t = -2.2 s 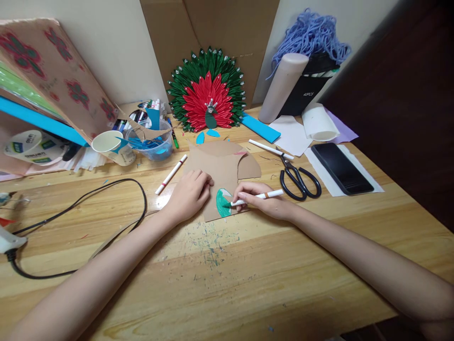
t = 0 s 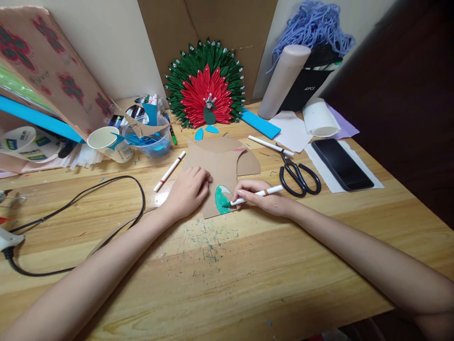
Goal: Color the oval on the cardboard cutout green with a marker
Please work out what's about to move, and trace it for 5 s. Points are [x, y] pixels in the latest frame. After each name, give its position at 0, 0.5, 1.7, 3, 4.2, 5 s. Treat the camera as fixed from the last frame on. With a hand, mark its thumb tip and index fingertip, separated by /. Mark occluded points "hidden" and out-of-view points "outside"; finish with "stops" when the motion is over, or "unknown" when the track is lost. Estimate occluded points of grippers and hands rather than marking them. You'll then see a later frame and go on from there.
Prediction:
right hand: [236, 194]/[235, 202] [236, 193]/[235, 203] [236, 194]/[235, 202] [236, 193]/[235, 202] [237, 189]/[236, 201] [241, 185]/[242, 202]

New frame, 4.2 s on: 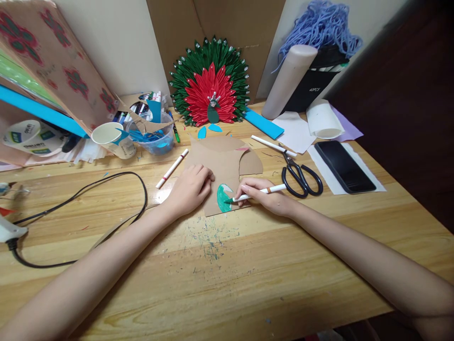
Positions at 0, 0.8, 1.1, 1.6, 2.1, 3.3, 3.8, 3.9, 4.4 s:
right hand: [240, 188]/[238, 200] [244, 184]/[244, 201] [244, 183]/[243, 202] [245, 184]/[244, 203] [244, 186]/[242, 204] [246, 181]/[245, 199] stops

